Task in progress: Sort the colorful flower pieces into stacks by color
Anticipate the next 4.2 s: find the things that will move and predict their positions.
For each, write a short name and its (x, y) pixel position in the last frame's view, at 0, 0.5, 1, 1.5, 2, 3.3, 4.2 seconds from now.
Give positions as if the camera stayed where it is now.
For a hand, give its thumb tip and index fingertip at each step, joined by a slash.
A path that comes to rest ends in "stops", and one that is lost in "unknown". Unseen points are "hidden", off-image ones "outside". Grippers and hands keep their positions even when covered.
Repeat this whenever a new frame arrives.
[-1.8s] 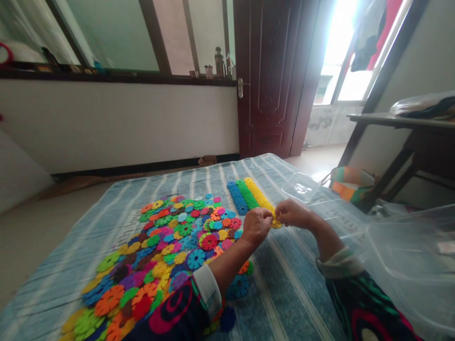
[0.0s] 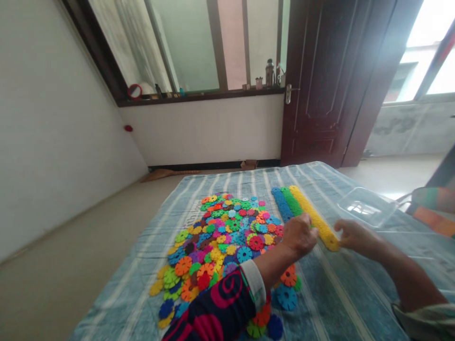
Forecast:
yellow flower piece: hidden hidden hidden (288, 224) (333, 235) (337, 242) (337, 253)
left hand: (315, 229)/(311, 226) (218, 202)/(218, 199) (214, 198)/(216, 199) (286, 221)/(288, 221) (319, 236)/(325, 242) (327, 244)/(328, 241) (231, 243)/(225, 233)
right hand: (341, 242)/(335, 235) (344, 230)/(333, 230) (341, 230)/(333, 229) (319, 229)/(314, 224) (342, 237)/(337, 238) (342, 245)/(337, 238) (286, 250)/(287, 255)

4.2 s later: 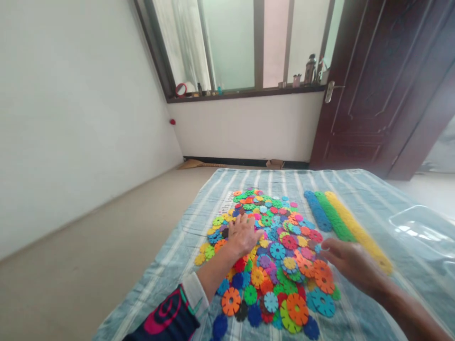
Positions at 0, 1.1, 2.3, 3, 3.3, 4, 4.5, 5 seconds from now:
left hand: (262, 232)/(256, 222) (235, 241)/(242, 237) (224, 253)/(232, 245) (241, 245)/(249, 239) (220, 247)/(220, 250) (225, 238)/(228, 237) (232, 236)/(238, 237) (245, 242)/(251, 236)

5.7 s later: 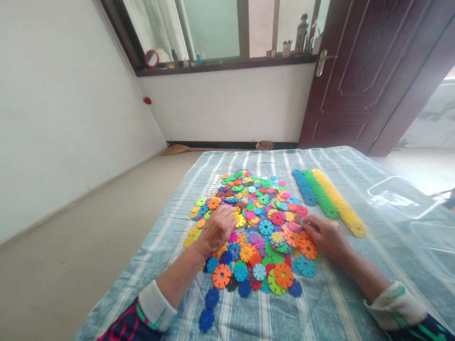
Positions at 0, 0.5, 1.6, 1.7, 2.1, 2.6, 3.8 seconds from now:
yellow flower piece: (239, 220) (238, 216) (296, 209) (295, 214) (291, 218) (291, 222) (296, 223)
left hand: (236, 221)/(237, 225) (236, 219)/(236, 222) (292, 211)/(286, 220) (289, 210)/(284, 222) (279, 211)/(277, 217) (291, 218)/(284, 229) (294, 227)/(284, 235)
right hand: (305, 225)/(302, 226) (305, 224)/(301, 226) (285, 217)/(288, 216) (287, 218)/(290, 216) (294, 219)/(291, 216) (292, 225)/(288, 219) (293, 225)/(286, 218)

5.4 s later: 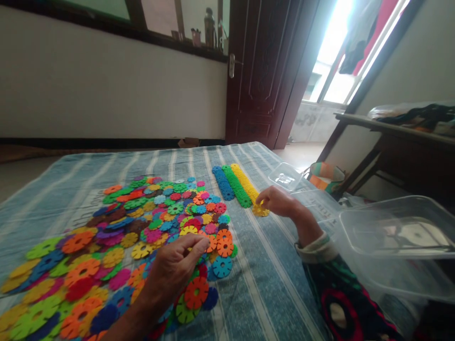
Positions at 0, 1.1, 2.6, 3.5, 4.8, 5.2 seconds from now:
right hand: (263, 206)/(253, 206) (267, 220)/(267, 209) (263, 210)/(264, 199) (252, 208)/(250, 198) (266, 185)/(262, 185) (251, 195)/(248, 198)

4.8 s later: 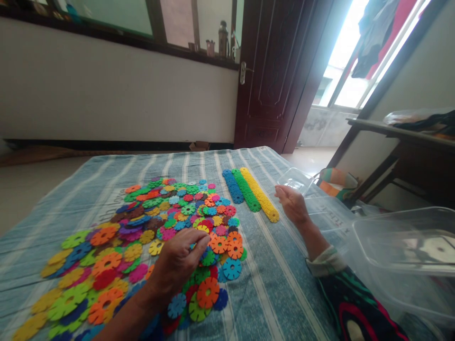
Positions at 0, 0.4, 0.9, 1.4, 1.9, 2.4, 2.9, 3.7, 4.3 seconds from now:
yellow flower piece: (203, 230) (203, 230) (203, 230) (201, 241) (211, 241) (216, 244) (272, 215) (274, 220) (273, 222)
left hand: (210, 238)/(210, 244) (189, 235)/(188, 242) (197, 236)/(193, 236) (197, 239)/(192, 243) (211, 238)/(206, 242) (219, 250)/(219, 237) unknown
right hand: (277, 189)/(272, 189) (262, 199)/(259, 201) (237, 226)/(234, 231) (229, 233)/(229, 242) (220, 240)/(218, 236) (217, 246)/(215, 239) (277, 214)/(269, 214) (276, 219)/(278, 215) (273, 228)/(277, 222)

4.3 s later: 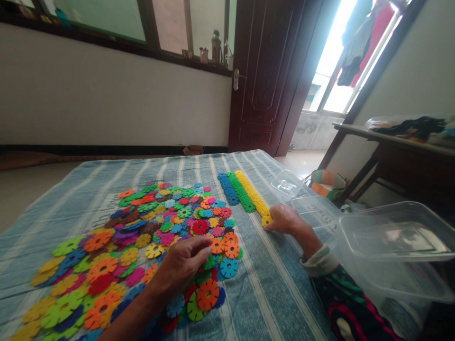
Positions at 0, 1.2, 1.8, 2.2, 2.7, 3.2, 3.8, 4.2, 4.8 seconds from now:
yellow flower piece: (154, 250) (154, 250) (154, 250) (154, 250) (154, 250) (153, 261) (167, 253) (209, 251) (270, 219)
left hand: (214, 249)/(215, 250) (214, 250)/(216, 248) (215, 250)/(216, 248) (213, 253)/(216, 256) (167, 240)/(169, 246) (154, 268)/(148, 264) (168, 252)/(166, 247) (208, 253)/(207, 247) (222, 252)/(219, 258)
right hand: (267, 228)/(272, 222) (266, 224)/(274, 218) (266, 223)/(272, 218) (267, 225)/(273, 220) (252, 225)/(252, 221) (242, 234)/(241, 232) (227, 244)/(223, 242) (216, 254)/(213, 250) (279, 221)/(277, 223)

